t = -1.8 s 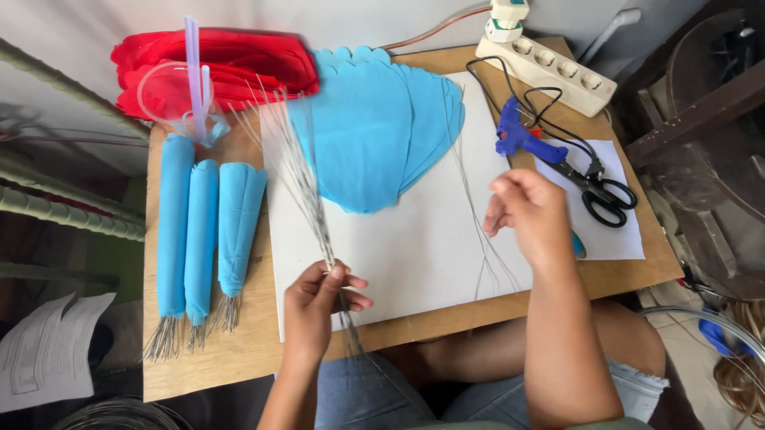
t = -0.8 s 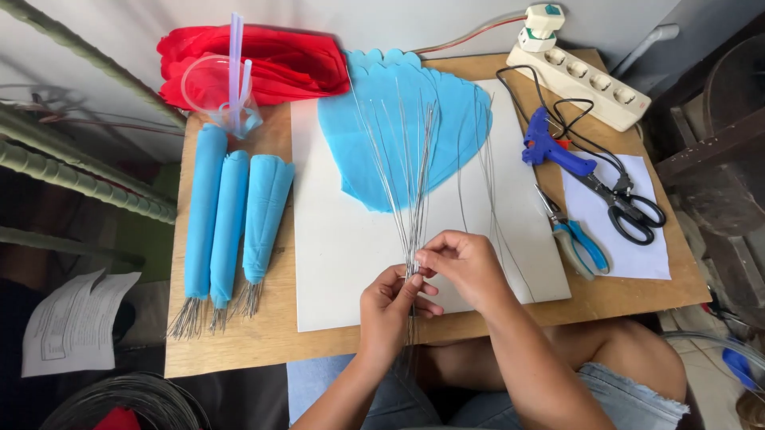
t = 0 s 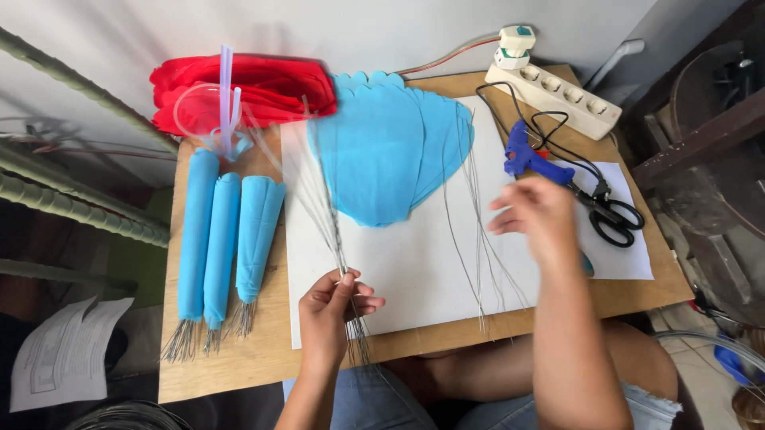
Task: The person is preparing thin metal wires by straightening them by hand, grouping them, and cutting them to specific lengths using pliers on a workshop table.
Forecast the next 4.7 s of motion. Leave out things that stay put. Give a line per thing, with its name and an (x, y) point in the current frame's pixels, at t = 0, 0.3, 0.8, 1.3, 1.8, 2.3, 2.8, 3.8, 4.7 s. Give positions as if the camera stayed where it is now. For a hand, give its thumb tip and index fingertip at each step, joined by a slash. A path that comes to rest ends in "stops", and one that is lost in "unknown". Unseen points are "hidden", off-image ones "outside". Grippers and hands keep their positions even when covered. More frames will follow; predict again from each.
bundle of thin metal wires: (335, 245) (370, 244) (395, 245) (381, 245) (381, 248) (362, 241) (389, 247) (392, 246) (394, 251)
left hand: (352, 276)/(361, 279) (373, 279)/(384, 286) (398, 281)/(411, 290) (389, 283)/(399, 285) (389, 283)/(398, 283) (368, 285)/(377, 282) (395, 289)/(409, 293) (400, 287)/(409, 285) (406, 290)/(413, 290)
right hand: (504, 191)/(502, 194) (461, 201)/(464, 200) (400, 268)/(402, 272) (400, 268)/(402, 276) (404, 268)/(403, 268) (453, 231)/(461, 217) (397, 274)/(400, 281) (415, 259)/(415, 250) (407, 270)/(412, 278)

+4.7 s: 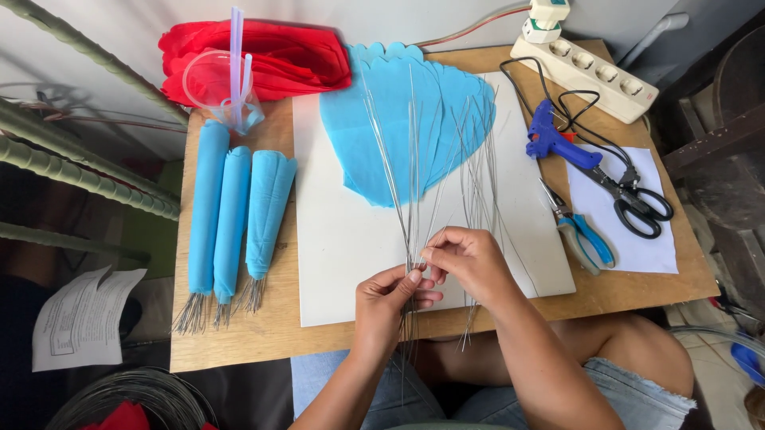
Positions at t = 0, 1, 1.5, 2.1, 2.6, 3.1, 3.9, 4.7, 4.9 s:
bundle of thin metal wires: (409, 233) (333, 230) (363, 225) (408, 230) (410, 233) (364, 222) (412, 233) (396, 230) (414, 230)
left hand: (419, 273)/(427, 273) (355, 264)/(362, 260) (376, 279)/(381, 271) (412, 279)/(419, 274) (414, 280)/(415, 280) (377, 264)/(383, 267) (409, 275)/(414, 272) (406, 269)/(409, 271) (416, 274)/(417, 273)
right hand: (422, 253)/(426, 261) (484, 218)/(484, 223) (462, 214)/(464, 204) (424, 255)/(426, 260) (433, 245)/(431, 253) (447, 237)/(445, 244) (414, 262)/(410, 262) (429, 250)/(430, 244) (416, 255)/(416, 253)

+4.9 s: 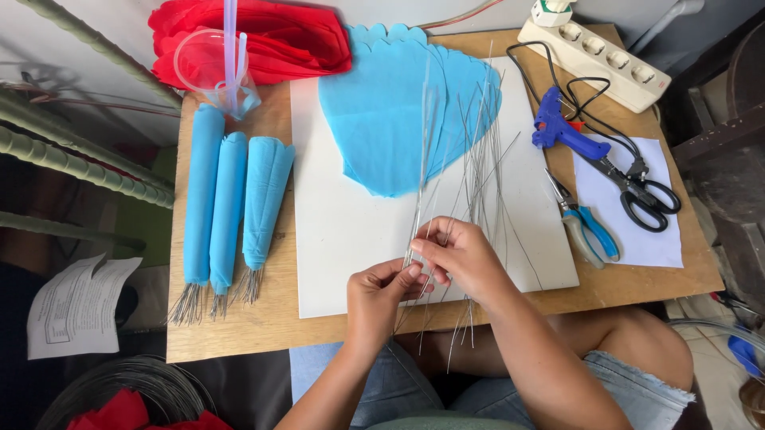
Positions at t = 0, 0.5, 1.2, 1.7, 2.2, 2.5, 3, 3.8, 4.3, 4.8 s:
bundle of thin metal wires: (417, 221) (415, 223) (418, 224) (420, 225) (430, 224) (433, 224) (436, 225) (444, 224) (474, 223) (474, 226)
left hand: (418, 266)/(419, 265) (412, 265)/(417, 262) (412, 265)/(417, 262) (409, 265)/(415, 260) (412, 268)/(420, 263) (415, 267)/(422, 263) (416, 267)/(424, 262) (420, 270)/(432, 270) (431, 246)/(429, 248) (434, 224)/(436, 227)
right hand: (419, 247)/(419, 246) (420, 252)/(416, 246) (416, 252)/(414, 251) (416, 251)/(416, 251) (414, 246)/(414, 252) (415, 252)/(414, 247) (415, 257)/(416, 250) (421, 259)/(418, 255) (465, 198)/(461, 201) (506, 204)/(526, 220)

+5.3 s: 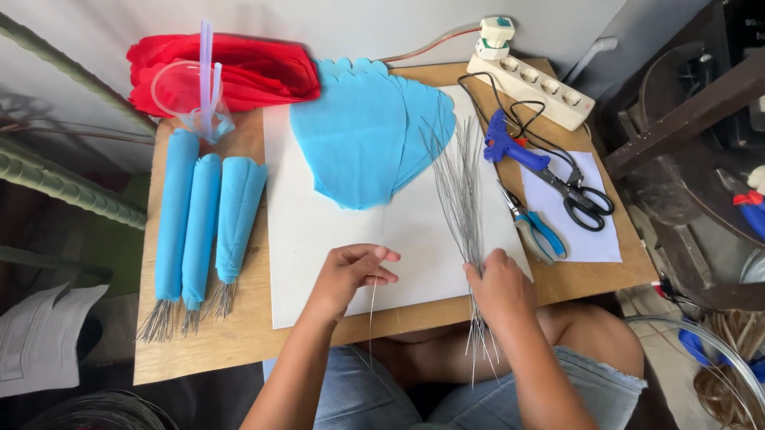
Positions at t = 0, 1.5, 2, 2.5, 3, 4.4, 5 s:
bundle of thin metal wires: (466, 227) (341, 153) stops
single thin metal wire: (378, 265) (298, 234) (319, 190) (325, 195) (340, 194) (358, 204) (365, 204)
left hand: (388, 249)/(397, 256) (303, 245)/(317, 244) (332, 195)/(342, 195) (367, 233)/(364, 226) (369, 232)/(369, 225) (387, 236)/(384, 229) (385, 239)/(383, 233)
right hand: (465, 268)/(487, 271) (340, 203)/(347, 206) (372, 281)/(365, 277) (378, 268)/(374, 269) (380, 275)/(377, 270) (398, 276)/(391, 265) (396, 277)/(389, 268)

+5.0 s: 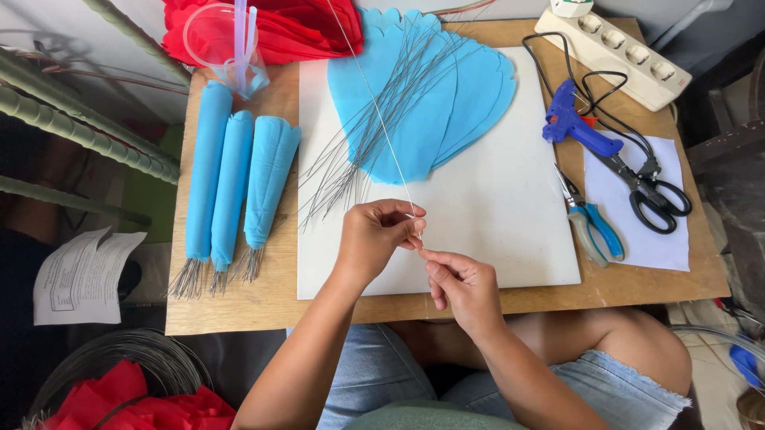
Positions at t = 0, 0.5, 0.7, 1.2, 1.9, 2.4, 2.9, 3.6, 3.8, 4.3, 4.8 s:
single thin metal wire: (403, 182) (392, 194) (401, 194) (411, 209) (417, 211) (415, 219) (418, 225) (414, 222) (417, 221) (414, 198) (386, 193)
left hand: (423, 223)/(421, 216) (409, 209)/(406, 207) (420, 214)/(419, 212) (423, 216)/(422, 211) (427, 219)/(427, 217) (419, 210)/(422, 212) (419, 211)/(422, 212) (397, 188)/(399, 187) (395, 183)/(396, 183) (402, 173)/(402, 170) (361, 165)/(364, 163)
right hand: (430, 265)/(422, 254) (442, 290)/(428, 271) (440, 277)/(425, 265) (441, 279)/(429, 261) (446, 271)/(431, 259) (444, 266)/(428, 259) (441, 266)/(426, 254) (463, 273)/(446, 265) (468, 275)/(452, 261) (467, 255)/(447, 249) (487, 279)/(480, 275)

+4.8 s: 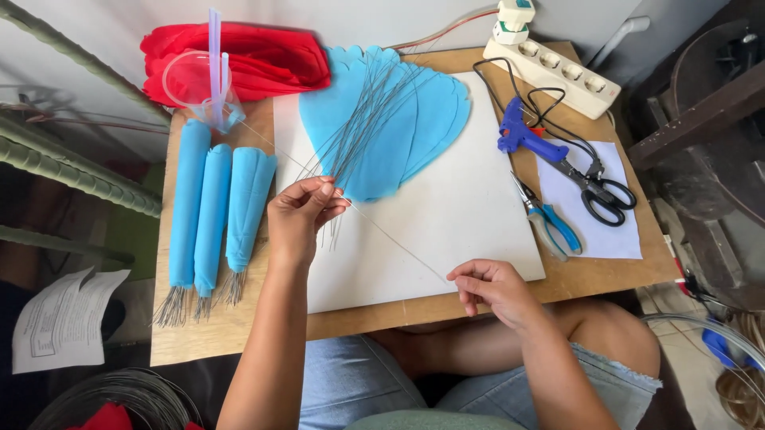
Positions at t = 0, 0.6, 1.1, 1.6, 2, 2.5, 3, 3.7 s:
single thin metal wire: (355, 208) (373, 226) (381, 225) (363, 221) (375, 228) (369, 232) hidden hidden
left hand: (329, 184)/(332, 182) (364, 212)/(366, 207) (380, 226)/(383, 222) (341, 200)/(346, 197) (358, 205)/(363, 204) (319, 184)/(324, 182) (156, 213)/(215, 195) (364, 226)/(385, 225)
right hand: (457, 280)/(450, 277) (423, 278)/(411, 268) (414, 274)/(401, 285) (425, 286)/(414, 296) (419, 287)/(403, 286) (423, 294)/(406, 292) (481, 290)/(472, 293) (630, 257)/(631, 233)

